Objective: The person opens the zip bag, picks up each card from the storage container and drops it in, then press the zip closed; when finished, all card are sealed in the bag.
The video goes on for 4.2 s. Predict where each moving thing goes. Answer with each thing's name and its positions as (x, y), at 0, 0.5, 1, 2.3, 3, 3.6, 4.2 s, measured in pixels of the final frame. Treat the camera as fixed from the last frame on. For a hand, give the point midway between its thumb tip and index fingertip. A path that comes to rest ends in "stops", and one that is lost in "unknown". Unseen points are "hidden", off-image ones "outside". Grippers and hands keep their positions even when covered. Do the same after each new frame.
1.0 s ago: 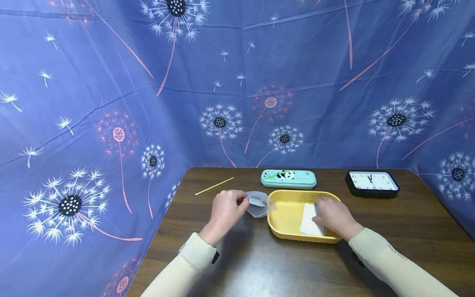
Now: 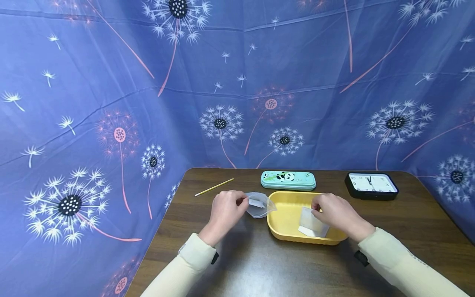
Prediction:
thin white card: (313, 220) (296, 200) (277, 194) (258, 202) (255, 201) (255, 203) hidden
right hand: (320, 214) (310, 199) (295, 196) (270, 205) (265, 206) (265, 206) (271, 206)

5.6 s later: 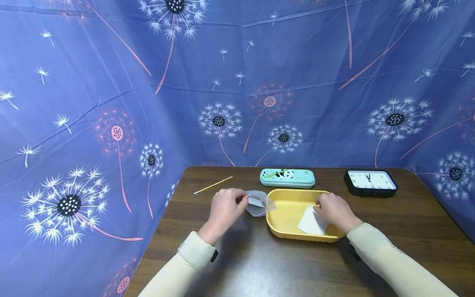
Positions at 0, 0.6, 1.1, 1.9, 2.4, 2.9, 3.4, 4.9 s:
thin white card: (312, 221) (312, 221) (312, 221) (313, 219) (311, 220) (296, 212) (282, 201) (261, 205)
right hand: (322, 210) (319, 220) (320, 219) (321, 207) (315, 207) (305, 202) (299, 192) (273, 206)

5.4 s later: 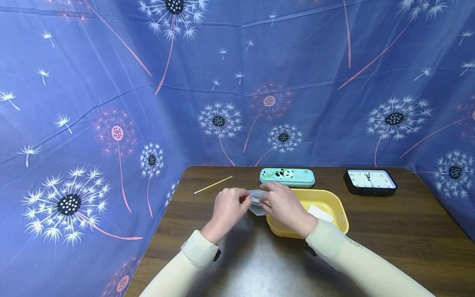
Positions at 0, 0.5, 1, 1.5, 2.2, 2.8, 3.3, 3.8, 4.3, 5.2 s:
thin white card: (320, 214) (320, 214) (320, 214) (320, 214) (320, 214) (320, 214) (320, 214) (320, 214) (309, 216) (313, 208)
right hand: (265, 204) (264, 204) (264, 204) (268, 206) (295, 201) (317, 209) (319, 221) (317, 223) (312, 216) (316, 204)

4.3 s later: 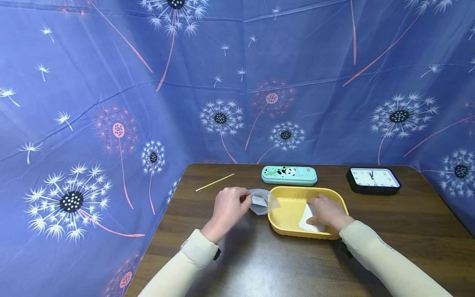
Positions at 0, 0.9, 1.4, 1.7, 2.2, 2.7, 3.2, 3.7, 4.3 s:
thin white card: (311, 219) (315, 212) (312, 211) (301, 206) (286, 195) (272, 206) (261, 211) (261, 206) (257, 203)
right hand: (314, 215) (318, 203) (317, 205) (312, 199) (303, 194) (286, 204) (278, 205) (271, 204) (266, 204)

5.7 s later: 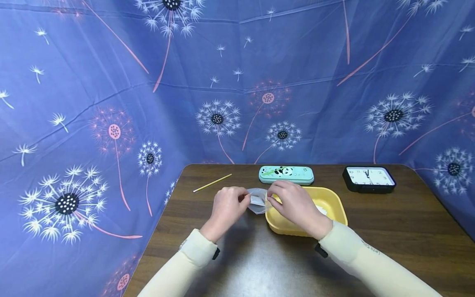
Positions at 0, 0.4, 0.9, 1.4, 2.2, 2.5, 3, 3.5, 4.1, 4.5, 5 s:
thin white card: (321, 211) (321, 211) (321, 211) (321, 211) (306, 210) (307, 209) (304, 206) (302, 200) (291, 177) (277, 180) (263, 188)
right hand: (274, 200) (294, 194) (314, 197) (318, 210) (316, 214) (316, 210) (317, 202) (314, 201) (305, 189) (296, 187) (285, 197)

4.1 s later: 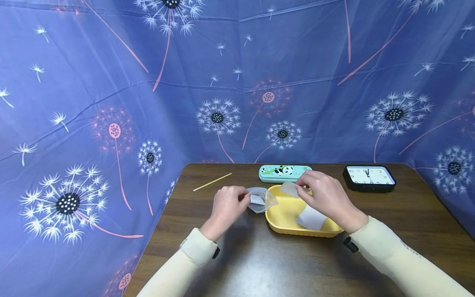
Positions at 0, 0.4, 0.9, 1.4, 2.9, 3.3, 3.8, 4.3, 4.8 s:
thin white card: (291, 190) (279, 186) (264, 194) (259, 197) (255, 199) (256, 199) hidden hidden hidden
right hand: (305, 189) (296, 187) (285, 197) (278, 202) (266, 201) (266, 201) (274, 195) (300, 191) (318, 198)

